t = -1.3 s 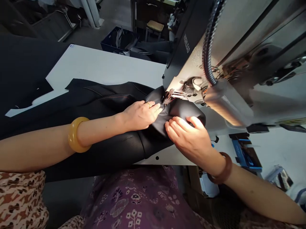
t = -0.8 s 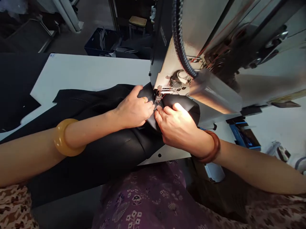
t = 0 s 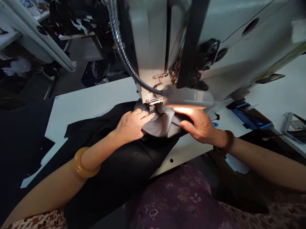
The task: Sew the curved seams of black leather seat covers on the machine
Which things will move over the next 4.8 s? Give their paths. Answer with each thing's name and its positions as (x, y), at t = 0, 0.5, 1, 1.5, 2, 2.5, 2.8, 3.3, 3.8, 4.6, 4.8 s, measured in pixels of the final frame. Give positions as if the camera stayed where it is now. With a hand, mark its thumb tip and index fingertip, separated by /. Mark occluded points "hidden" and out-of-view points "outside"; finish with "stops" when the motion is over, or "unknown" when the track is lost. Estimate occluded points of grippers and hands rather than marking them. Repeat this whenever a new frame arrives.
black leather seat cover: (117, 162) (138, 145) (146, 150) (136, 147) (122, 168) (128, 165) (130, 167) (131, 172) (125, 163) (134, 166) (135, 168)
right hand: (180, 121)/(172, 111) (174, 99)/(173, 100) (149, 126)/(148, 124) (155, 125)/(156, 123) (163, 126)/(155, 120) (163, 122)/(159, 120) (164, 118)/(161, 119) (165, 121)/(158, 118) (161, 124)/(154, 119) (164, 115)/(155, 116) (163, 116)/(157, 116)

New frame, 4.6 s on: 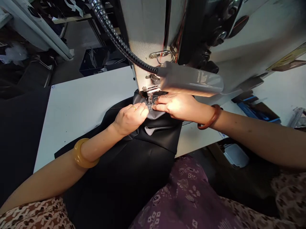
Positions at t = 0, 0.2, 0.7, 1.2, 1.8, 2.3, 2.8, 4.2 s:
black leather seat cover: (129, 159) (130, 160) (120, 159) (123, 160) (127, 160) (128, 167) (124, 164) (128, 163)
right hand: (163, 107)/(154, 108) (162, 108)/(155, 108) (158, 120)/(154, 111) (157, 121)/(154, 110) (158, 115)/(155, 108) (153, 120)/(153, 108) (157, 117)/(156, 111) (159, 113)/(157, 110)

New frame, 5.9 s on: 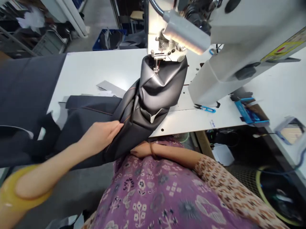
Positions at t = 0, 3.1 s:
black leather seat cover: (127, 121) (133, 110)
left hand: (124, 124)/(115, 135) (158, 88)/(150, 88)

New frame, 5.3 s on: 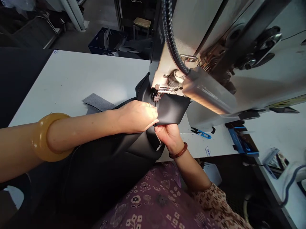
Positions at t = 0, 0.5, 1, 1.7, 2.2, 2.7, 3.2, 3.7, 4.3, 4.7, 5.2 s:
black leather seat cover: (122, 149) (113, 155) (112, 154) (106, 147) (100, 151) (102, 141) (104, 139) (105, 138) (104, 138) (102, 139) (102, 141)
right hand: (162, 113)/(159, 101) (158, 132)/(158, 126) (163, 120)/(157, 118) (162, 118)/(158, 114) (170, 109)/(161, 108) (169, 103)/(160, 101) stops

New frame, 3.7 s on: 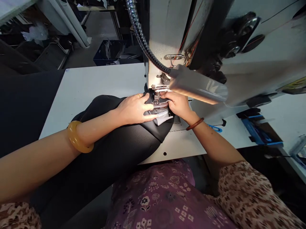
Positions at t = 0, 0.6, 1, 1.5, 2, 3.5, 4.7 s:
black leather seat cover: (115, 140) (114, 140) (112, 141) (112, 143) (113, 140) (137, 91) (148, 114)
left hand: (156, 116)/(151, 109) (156, 116)/(151, 109) (156, 117)/(151, 111) (157, 119)/(152, 112) (157, 118)/(154, 110) (122, 91)/(129, 83) (150, 104)/(147, 104)
right hand: (170, 99)/(160, 98) (170, 99)/(160, 98) (170, 100)/(161, 98) (170, 100)/(160, 98) (170, 100)/(159, 97) (162, 115)/(165, 118) unknown

